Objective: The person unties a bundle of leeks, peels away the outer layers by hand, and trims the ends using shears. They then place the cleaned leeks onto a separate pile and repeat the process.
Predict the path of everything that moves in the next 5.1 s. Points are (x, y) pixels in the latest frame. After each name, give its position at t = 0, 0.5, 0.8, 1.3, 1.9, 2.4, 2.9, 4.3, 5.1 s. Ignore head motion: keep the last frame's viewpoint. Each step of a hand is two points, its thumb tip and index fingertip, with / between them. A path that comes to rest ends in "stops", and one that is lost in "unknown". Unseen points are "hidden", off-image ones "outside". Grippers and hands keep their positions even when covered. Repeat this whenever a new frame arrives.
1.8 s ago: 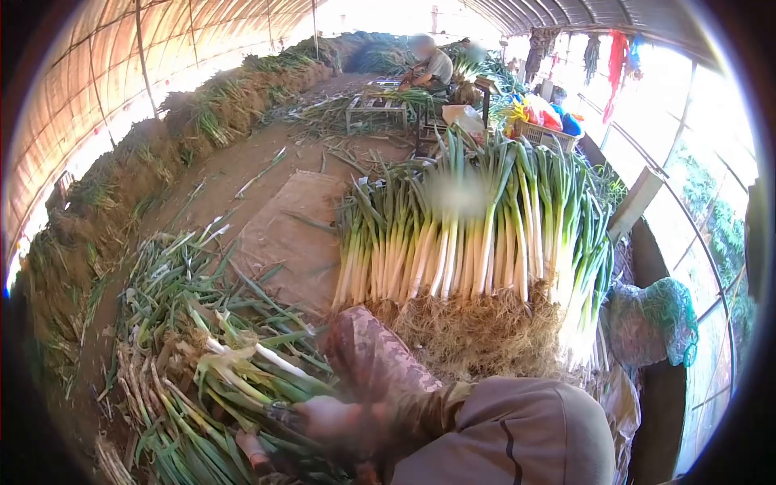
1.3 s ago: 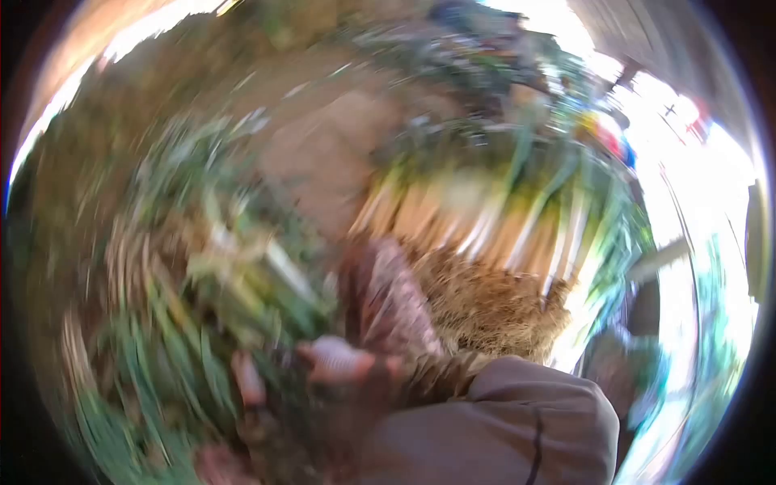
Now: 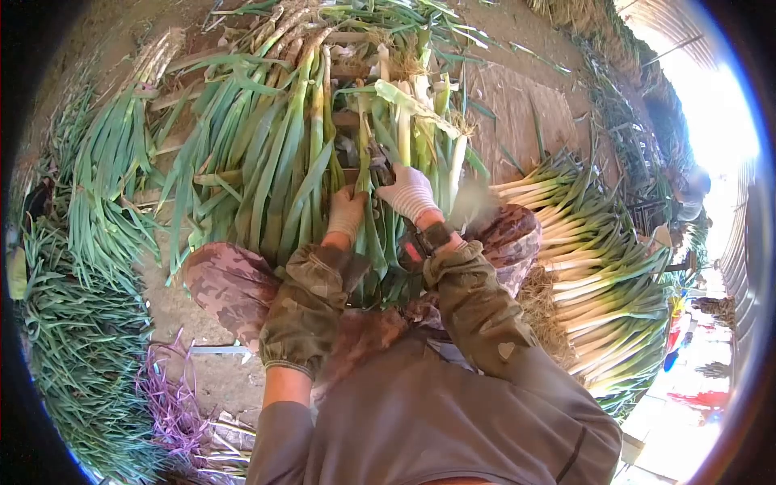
metal shears-like trimming tool: (381, 164) (376, 130) (383, 142) (401, 165) (411, 158) (387, 193) (398, 234) (356, 149) (374, 134)
slender leek: (364, 158) (364, 159) (365, 157) (378, 160) (394, 146) (408, 139) stops
leek with brownish stem: (327, 107) (327, 107) (327, 107) (327, 107) (327, 107) (327, 108) (346, 153) (339, 142) (363, 124)
left hand: (369, 189)/(369, 190) (366, 193)/(370, 191) (367, 193)/(368, 188) (388, 208)/(378, 191) (415, 230)/(407, 215) (343, 182)/(334, 160) (359, 206)/(356, 189) (354, 205)/(349, 189) (383, 229)/(378, 217)
right hand: (381, 190)/(394, 178) (374, 154)/(388, 144) (383, 166)/(396, 156) (399, 192)/(412, 177) (413, 191)/(424, 169) (394, 231)/(400, 205) (408, 272)/(415, 239) (360, 174)/(372, 163) (365, 159)/(379, 147)

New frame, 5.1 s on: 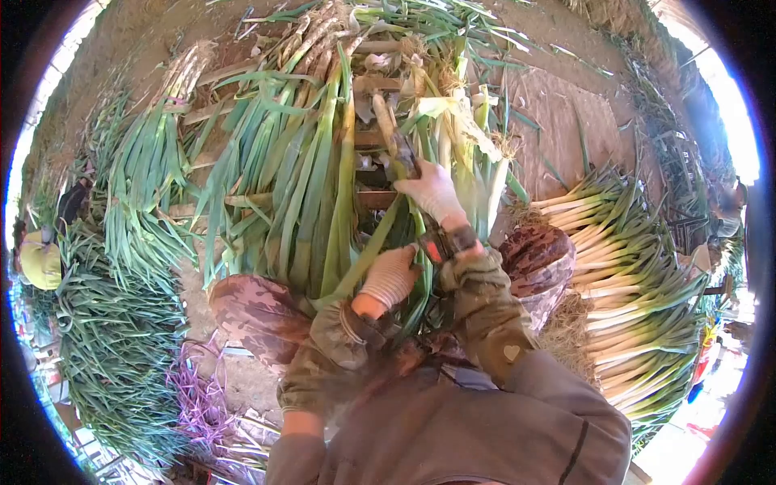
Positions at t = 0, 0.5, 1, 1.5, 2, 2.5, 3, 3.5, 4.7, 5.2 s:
metal shears-like trimming tool: (405, 158) (404, 202) (407, 216) (403, 214) (389, 175) (381, 134) (387, 140) (416, 242) (406, 197) (401, 274)
leek with long white stem: (347, 139) (354, 129) (371, 151) (369, 151) (365, 139) (372, 138) (371, 138) (373, 150) (381, 143) (381, 143)
thin yellowish leek: hidden hidden hidden hidden hidden hidden hidden (349, 144) hidden (354, 172)
left hand: (412, 259)/(408, 246) (363, 174)/(349, 170) (383, 198)/(366, 191) (375, 199)/(366, 192) (382, 185)/(368, 178) (386, 194)/(365, 182) (385, 198)/(363, 186) (388, 203)/(369, 197) (345, 154)/(327, 144) (381, 245)/(355, 228)
right hand: (395, 186)/(411, 171) (406, 244)/(416, 222) (412, 255)/(424, 229) (417, 249)/(427, 229) (402, 201)/(411, 188) (382, 158)/(395, 151) (385, 165)/(399, 156) (424, 282)/(434, 255) (408, 237)/(416, 214) (411, 310)/(420, 269)

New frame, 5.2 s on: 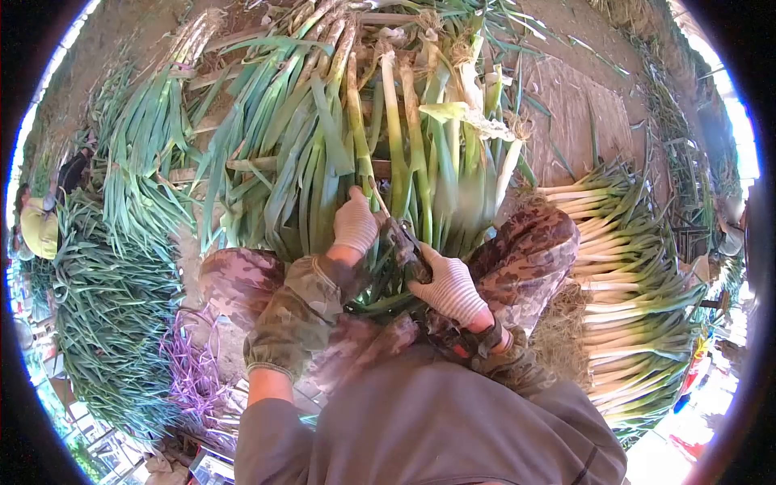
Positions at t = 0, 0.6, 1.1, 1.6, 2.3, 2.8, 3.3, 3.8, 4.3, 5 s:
metal shears-like trimming tool: (403, 245) (387, 187) (374, 141) (370, 112) (371, 179) (377, 191) (372, 214) (363, 183) (369, 197) (363, 121)
thin yellowish leek: (360, 139) (361, 136) (360, 131) (360, 131) (381, 133) stops
thick leek: (332, 91) (332, 91) (332, 91) (332, 91) (332, 91) (345, 91) (343, 111) stops
left hand: (383, 214)/(357, 196) (383, 214)/(362, 198) (385, 216)/(362, 198) (384, 217)/(363, 198) (326, 141)/(323, 127) (334, 149)/(320, 143) (346, 182)/(326, 169) (336, 178)/(322, 162) (337, 164)/(328, 147) (346, 166)/(324, 150)
right hand: (411, 283)/(422, 242) (392, 221)/(406, 193) (376, 167)/(390, 154) (370, 132)/(386, 124) (378, 218)/(389, 190) (377, 228)/(390, 203) (374, 252)/(388, 223) (365, 218)/(381, 200) (368, 231)/(384, 206) (363, 148)/(380, 136)

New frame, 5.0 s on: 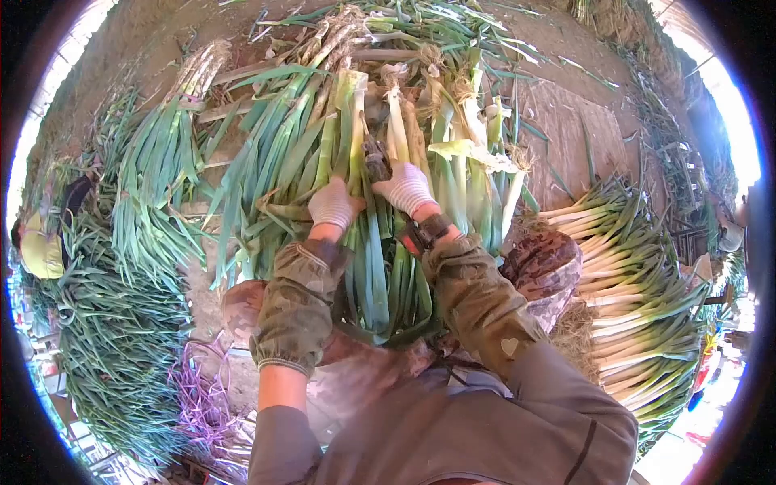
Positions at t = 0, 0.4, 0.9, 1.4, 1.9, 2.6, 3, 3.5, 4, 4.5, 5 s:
metal shears-like trimming tool: (376, 160) (379, 134) (390, 233) (396, 174) (394, 195) (408, 213) (415, 213) (413, 256) (407, 258) stops
thick leek: (356, 145) (358, 149) (353, 148) (366, 151) (428, 162) (422, 151) stops
small leek with loose skin: hidden hidden hidden hidden hidden (357, 138) (370, 147) (365, 176) stops
left hand: (360, 203)/(338, 188) (358, 210)/(336, 195) (357, 205)/(337, 193) (371, 204)/(354, 198) (444, 252)/(432, 244) (363, 190)/(360, 185) (372, 191)/(369, 188) (371, 228)/(358, 220) (368, 228)/(357, 218) (361, 221)/(355, 219) (361, 220)/(354, 222)
right hand: (377, 186)/(392, 174) (376, 160)/(396, 149) (394, 271)/(404, 243) (397, 207)/(410, 193) (412, 228)/(414, 201) (416, 245)/(425, 225) (422, 248)/(431, 224) (424, 293)/(432, 263) (418, 293)/(427, 268) (418, 290)/(428, 269) (413, 287)/(424, 267)

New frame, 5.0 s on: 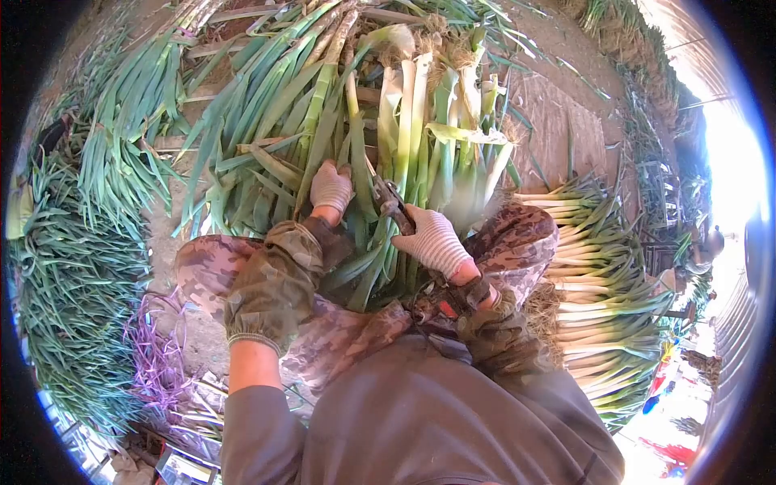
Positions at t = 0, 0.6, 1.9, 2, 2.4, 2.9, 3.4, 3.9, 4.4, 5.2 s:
metal shears-like trimming tool: (390, 202) (385, 189) (365, 96) (371, 104) (446, 176) (417, 200) (432, 186) (474, 162) (491, 224) (464, 257)
small leek with loose skin: (355, 125) (358, 134) (353, 119) (357, 118) (373, 109) (381, 121) (382, 114) (399, 103) (370, 109) (370, 109)
left hand: (346, 165)/(336, 168) (354, 165)/(340, 167) (358, 171)/(342, 173) (361, 171)/(345, 174) (374, 179)/(362, 175) (381, 193)/(379, 181) (379, 198)/(379, 185) (389, 199)/(391, 184) (355, 184)/(346, 167) (306, 174)/(307, 164)
right hand: (396, 237)/(407, 219) (392, 223)/(405, 209) (362, 111)/(379, 99) (368, 123)/(384, 111) (437, 199)/(451, 179) (424, 241)/(434, 215) (444, 221)/(453, 197) (482, 195)/(494, 181) (506, 260)/(506, 245) (469, 290)/(498, 255)

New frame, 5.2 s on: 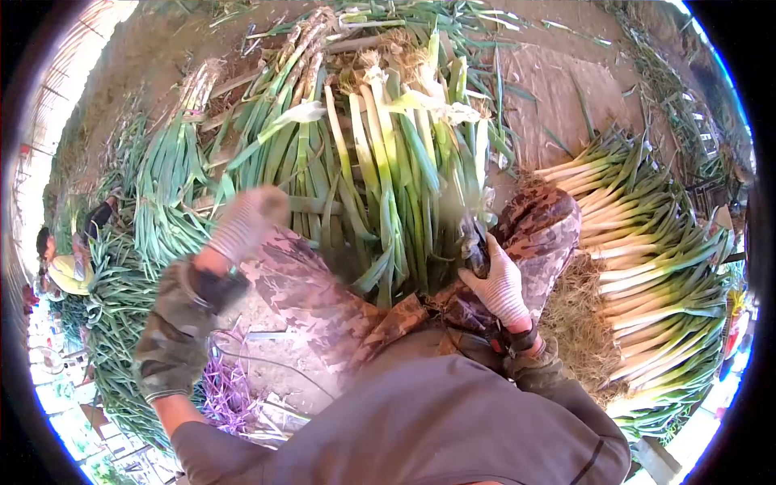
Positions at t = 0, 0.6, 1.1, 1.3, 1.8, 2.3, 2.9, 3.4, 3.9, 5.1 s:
metal shears-like trimming tool: (474, 245) (447, 269) (474, 245) (486, 240) (486, 240) (486, 240) (486, 240) (486, 240) hidden hidden
bunch of peeled leeks: hidden hidden (343, 158) (337, 142) (322, 151) (326, 155) (314, 157) (310, 156) (315, 136) (342, 147)
left hand: (279, 202)/(282, 195) (362, 178)/(346, 166) (355, 181)/(343, 175) (350, 161)/(347, 154) (331, 161)/(329, 154) (332, 164)/(331, 158) (325, 163)/(328, 164) (319, 164)/(322, 164) (315, 147)/(319, 149) (312, 85)/(316, 69)
right hand: (461, 274)/(489, 233) (452, 308)/(475, 267) (463, 268)/(491, 233) (393, 235)/(412, 213) (375, 200)/(392, 188) (348, 207)/(356, 189) (368, 207)/(377, 204) (355, 208)/(364, 199) (338, 153)/(346, 143) (358, 208)/(373, 151)

